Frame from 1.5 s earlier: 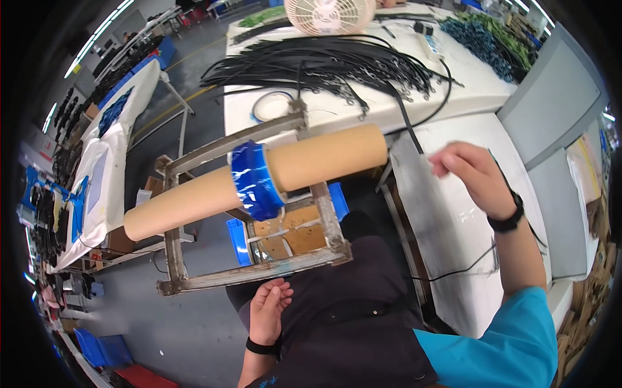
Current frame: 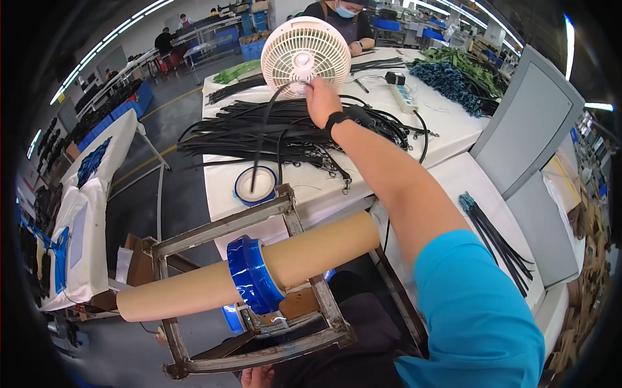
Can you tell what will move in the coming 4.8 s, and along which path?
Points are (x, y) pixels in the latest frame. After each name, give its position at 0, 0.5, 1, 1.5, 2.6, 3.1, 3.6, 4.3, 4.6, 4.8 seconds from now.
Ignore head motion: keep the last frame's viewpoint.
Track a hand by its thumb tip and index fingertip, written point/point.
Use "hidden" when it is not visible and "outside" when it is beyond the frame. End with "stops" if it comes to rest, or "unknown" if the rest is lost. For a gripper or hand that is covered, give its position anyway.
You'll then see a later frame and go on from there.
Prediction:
black strap with metal clasp: (288, 84) (407, 6) outside outside outside (340, 382) (322, 375) (322, 377) (329, 382) (331, 381)
left hand: (258, 366)/(259, 362) (287, 372)/(293, 366) outside/(305, 383) outside outside (303, 347)/(286, 333) (313, 386)/(310, 381) outside outside (322, 385)/(313, 382)
right hand: (307, 88)/(312, 86) outside/(429, 0) (488, 378)/(470, 373) outside outside (342, 387)/(336, 380) (326, 380)/(320, 371) (328, 380)/(319, 374) (335, 382)/(324, 379) (338, 381)/(328, 377)

